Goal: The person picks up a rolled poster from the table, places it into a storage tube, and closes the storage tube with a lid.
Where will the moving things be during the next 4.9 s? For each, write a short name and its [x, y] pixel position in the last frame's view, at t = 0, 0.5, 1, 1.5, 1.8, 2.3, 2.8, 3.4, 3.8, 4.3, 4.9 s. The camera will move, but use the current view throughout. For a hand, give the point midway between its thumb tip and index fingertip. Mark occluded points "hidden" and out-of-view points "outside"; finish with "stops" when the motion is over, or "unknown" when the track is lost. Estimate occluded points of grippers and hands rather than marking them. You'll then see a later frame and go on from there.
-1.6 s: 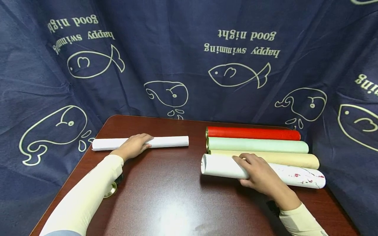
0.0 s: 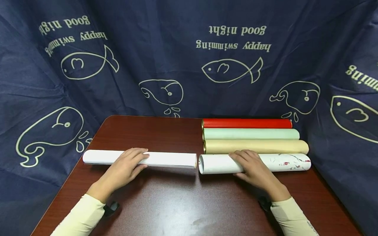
rolled white poster: [141, 159] [145, 162] [151, 162] [156, 160] [156, 161] [159, 162] [162, 164] [160, 165] [167, 164] [170, 163] [171, 161]
left hand: [151, 162] [157, 165] [166, 164] [178, 163] [183, 163] [194, 163] [203, 165] [193, 167] [175, 169] [172, 166] [179, 162]

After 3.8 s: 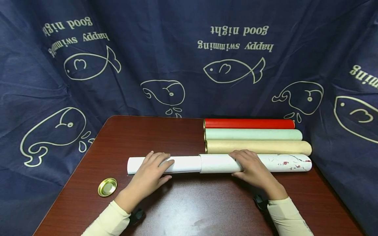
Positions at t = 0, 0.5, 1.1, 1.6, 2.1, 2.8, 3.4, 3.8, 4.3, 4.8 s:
rolled white poster: [168, 165] [171, 163] [173, 161] [173, 162] [175, 161] [178, 161] [178, 162] [185, 163] stops
left hand: [176, 169] [173, 166] [180, 162] [184, 163] [192, 164] [203, 164] [203, 165] [193, 164] [177, 166] [180, 165]

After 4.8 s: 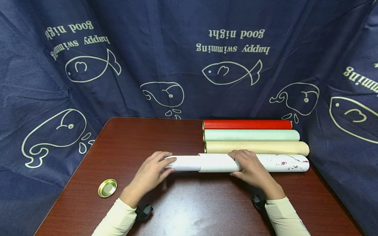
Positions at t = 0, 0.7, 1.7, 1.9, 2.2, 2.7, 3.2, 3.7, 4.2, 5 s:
rolled white poster: [182, 163] [190, 164] [194, 165] [195, 165] [197, 165] hidden hidden hidden hidden hidden
gold metal lid: [108, 188] [108, 188] [108, 188] [108, 188] [108, 188] [108, 188] [108, 188] [110, 188] [110, 188] [122, 181]
left hand: [179, 165] [194, 166] [194, 166] [196, 165] [199, 164] [203, 168] [150, 174] [120, 188] [119, 189] [133, 180]

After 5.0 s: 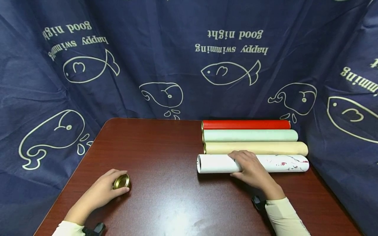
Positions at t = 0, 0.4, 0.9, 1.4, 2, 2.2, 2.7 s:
gold metal lid: [121, 182] [146, 173] [182, 165] [195, 165] [195, 166] [197, 166] [202, 166]
left hand: [132, 181] [155, 172] [189, 164] [202, 165] [202, 165] [204, 166] [207, 167]

